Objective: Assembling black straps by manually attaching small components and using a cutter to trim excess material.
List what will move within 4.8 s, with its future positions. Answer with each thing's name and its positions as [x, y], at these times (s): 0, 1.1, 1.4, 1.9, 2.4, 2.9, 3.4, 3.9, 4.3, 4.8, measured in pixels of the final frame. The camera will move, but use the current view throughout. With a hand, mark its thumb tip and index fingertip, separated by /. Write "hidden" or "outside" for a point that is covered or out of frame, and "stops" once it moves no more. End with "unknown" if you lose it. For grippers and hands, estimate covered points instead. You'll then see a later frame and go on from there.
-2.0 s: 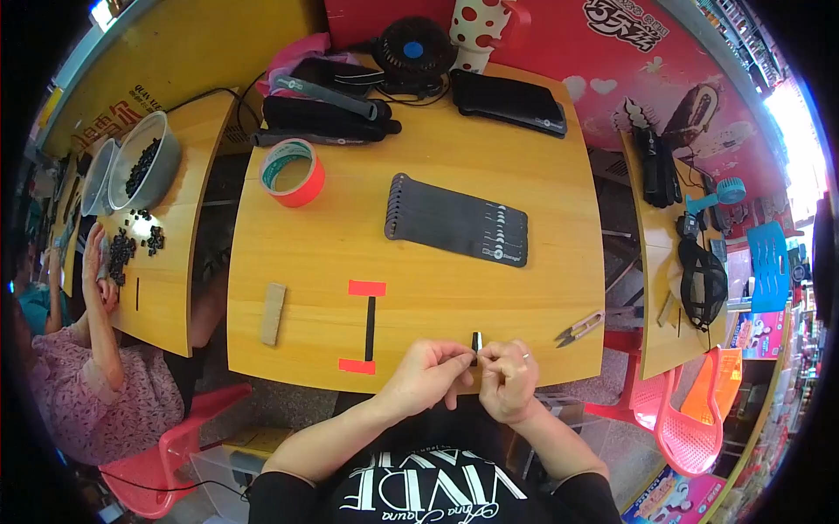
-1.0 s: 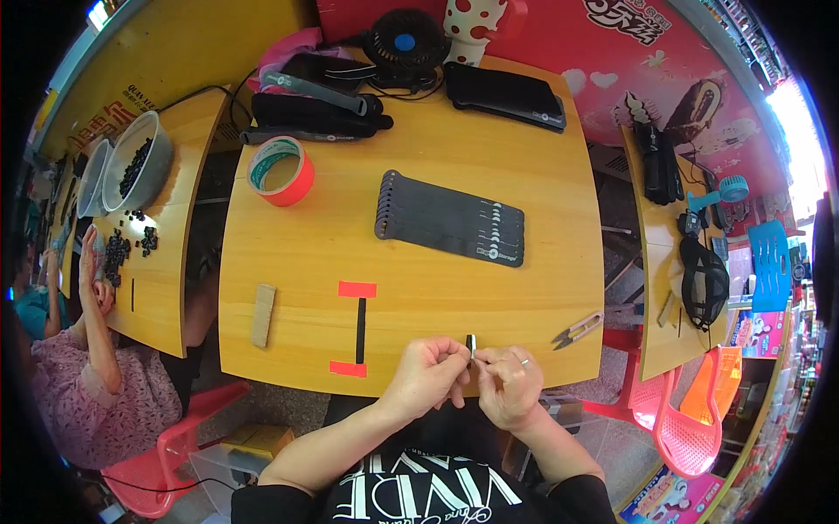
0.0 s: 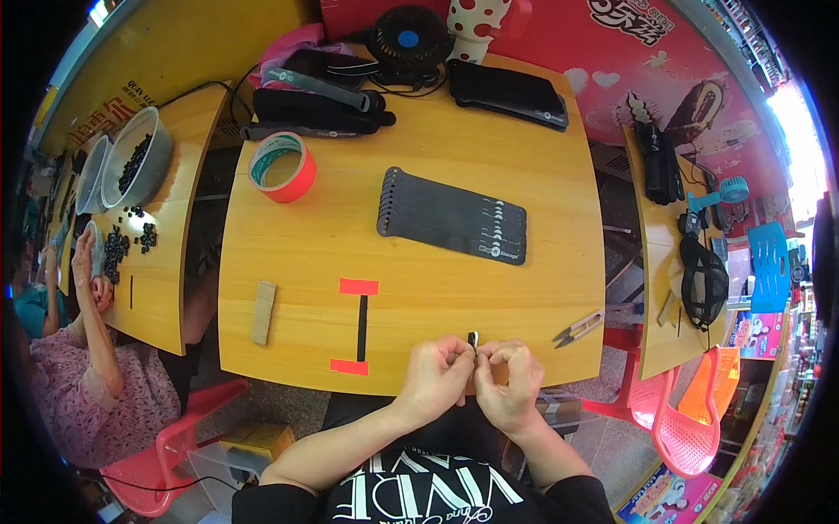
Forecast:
white backing paper: [476, 341] [514, 351] [541, 387] [539, 387] [561, 377] hidden hidden hidden hidden hidden
left hand: [473, 351]/[476, 362] [467, 336]/[472, 347] [470, 325]/[471, 313] [468, 323]/[450, 247] [472, 302]/[455, 219] unknown
right hand: [484, 352]/[497, 360] [532, 354]/[534, 346] [558, 390]/[561, 387] [555, 390]/[558, 387] [572, 383]/[573, 382] [620, 359]/[624, 347] [536, 292]/[541, 276] [508, 238]/[528, 207] [493, 252]/[510, 204] [530, 235]/[525, 220]

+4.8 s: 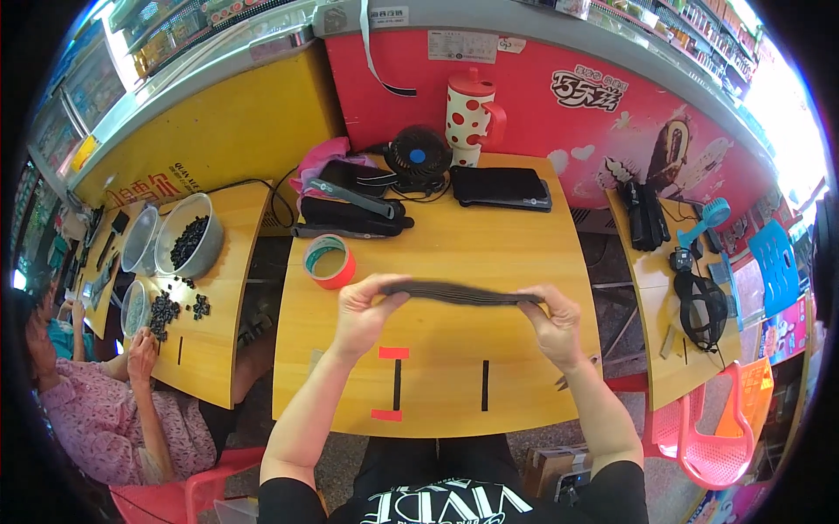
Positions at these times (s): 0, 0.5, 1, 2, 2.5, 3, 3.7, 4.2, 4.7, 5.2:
grey and black strap sheet: [460, 292] [450, 302] [451, 312] [516, 207] [498, 179] [496, 184] [499, 179] [510, 176] [520, 175] [552, 144]
black strap sheet: [498, 185] [498, 185] [498, 185] [498, 185] [498, 185] [498, 185] [506, 192] [511, 197] [519, 186] [516, 138]
left hand: [403, 292]/[405, 280] [382, 282]/[399, 284] [391, 328]/[404, 288] [465, 210]/[470, 219] [456, 183]/[453, 186] [456, 188]/[449, 195] [468, 186]/[458, 181] [482, 188]/[482, 174] [476, 187]/[479, 172] [485, 223]/[487, 185]
right hand: [522, 301]/[517, 290] [522, 281]/[507, 285] [538, 277]/[497, 289] [560, 222]/[558, 207] [532, 182]/[537, 173] [532, 191]/[546, 177] [530, 189]/[545, 178] [536, 182]/[548, 168] [554, 186]/[555, 171] [581, 179]/[584, 160]

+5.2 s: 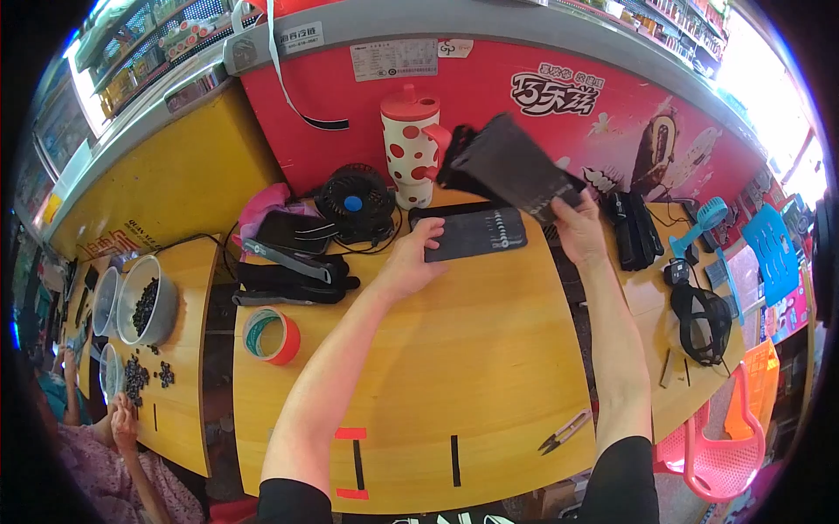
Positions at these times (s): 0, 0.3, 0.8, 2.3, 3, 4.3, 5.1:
grey and black strap sheet: [514, 168] [502, 179] [468, 223] [465, 245] [471, 268] [502, 220] [464, 301]
black strap sheet: [465, 168] [465, 211] [461, 251] [466, 259] [468, 255] hidden [462, 294]
grey printed strap sheet: [475, 234] [473, 243] hidden [465, 240] [470, 243] hidden [464, 286]
left hand: [443, 269]/[441, 223] [396, 201]/[412, 195] [425, 233]/[410, 233] [404, 223]/[423, 242] [399, 225]/[441, 245] [385, 216]/[404, 228] [416, 317]/[406, 282]
right hand: [553, 204]/[556, 180] [553, 202]/[550, 178] [508, 224]/[512, 214] [518, 227]/[510, 227] [543, 221]/[515, 237] [548, 235]/[548, 215] [510, 304]/[509, 274]

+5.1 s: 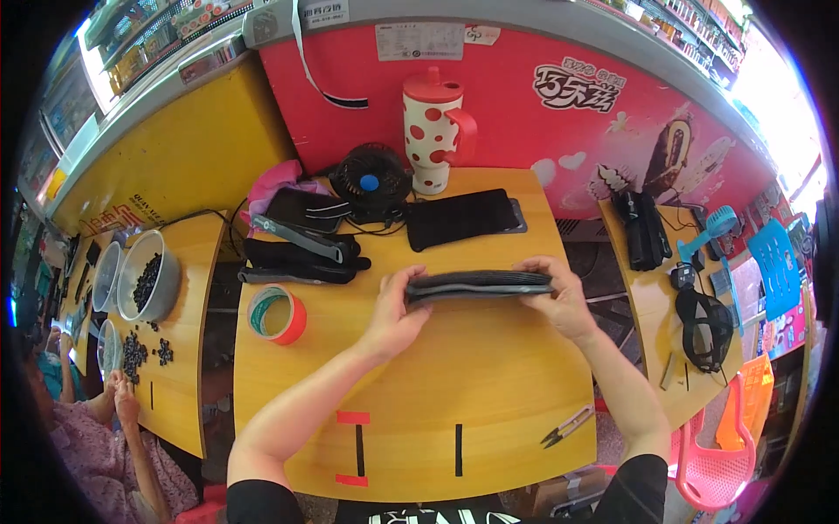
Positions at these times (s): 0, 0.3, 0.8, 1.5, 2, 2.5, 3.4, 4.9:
grey and black strap sheet: [477, 288] [476, 299] [477, 301] [480, 353] [680, 336] [483, 367] [486, 386] [514, 414]
black strap sheet: [477, 280] [481, 287] [519, 290] [598, 315] [704, 349] [599, 357] [481, 353] [481, 353]
grey printed strap sheet: [478, 274] [484, 276] [490, 277] [482, 288] [448, 287] [453, 296] stops
left hand: [428, 302]/[419, 266] [445, 314]/[428, 268] [441, 318]/[440, 272] [423, 284]/[437, 274] [395, 273]/[404, 279] [395, 288]/[389, 277] [435, 381]/[434, 370] [438, 366]/[430, 334]
right hand: [522, 294]/[523, 264] [520, 314]/[527, 278] [461, 320]/[458, 287] [469, 374]/[463, 366] [710, 302]/[705, 256] [475, 346]/[472, 317] [536, 397]/[538, 372] [581, 413]/[588, 410]

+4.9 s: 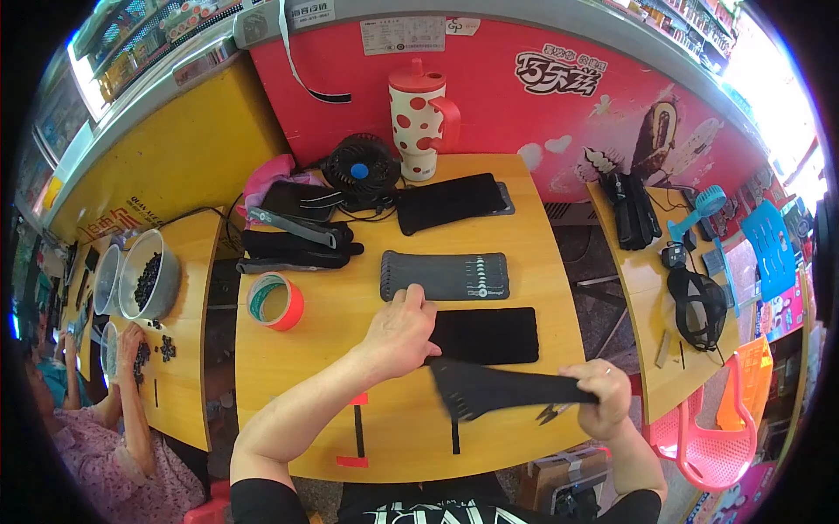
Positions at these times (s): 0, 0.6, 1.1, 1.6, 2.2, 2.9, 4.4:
black strap sheet: [481, 335] [481, 335] [481, 335] [481, 335] [481, 335] [481, 335] [456, 269]
black strap sheet: [450, 203] [450, 203] [446, 201] [449, 204] [469, 196] stops
left hand: [433, 347]/[425, 315] [414, 243]/[399, 238] [414, 225]/[397, 223] [418, 218]/[402, 216] [421, 195]/[415, 198] [423, 202]/[410, 200] [388, 264]/[389, 271]
right hand: [576, 389]/[582, 385] [561, 336]/[569, 317] [490, 198]/[499, 183] [486, 195]/[498, 180] [509, 178]/[514, 168] [502, 181]/[508, 171] [505, 244]/[510, 233]

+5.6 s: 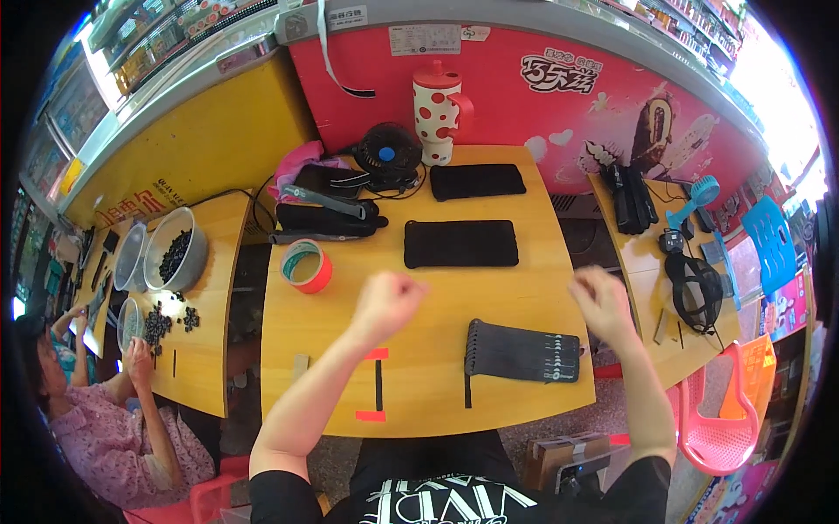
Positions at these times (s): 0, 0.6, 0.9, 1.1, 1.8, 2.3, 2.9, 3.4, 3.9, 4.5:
grey and black strap sheet: [523, 352] [530, 359] [534, 335] [521, 304] [466, 244] [477, 200] [492, 195] [479, 231] [463, 235] [464, 242]
left hand: [428, 286]/[413, 300] [485, 343]/[478, 338] [489, 317]/[486, 313] [468, 284]/[467, 278] [417, 229]/[418, 225] [413, 170]/[418, 166] [385, 163]/[411, 152] [423, 209]/[429, 190] [422, 228]/[419, 212] [423, 234]/[412, 227]
right hand: [570, 286]/[576, 275] [565, 351]/[576, 331] [571, 339]/[578, 333] [576, 311]/[577, 302] [516, 238]/[517, 232] [549, 198]/[548, 188] [566, 216]/[570, 202] [556, 229]/[548, 211] [506, 237]/[513, 215] [507, 241]/[515, 221]

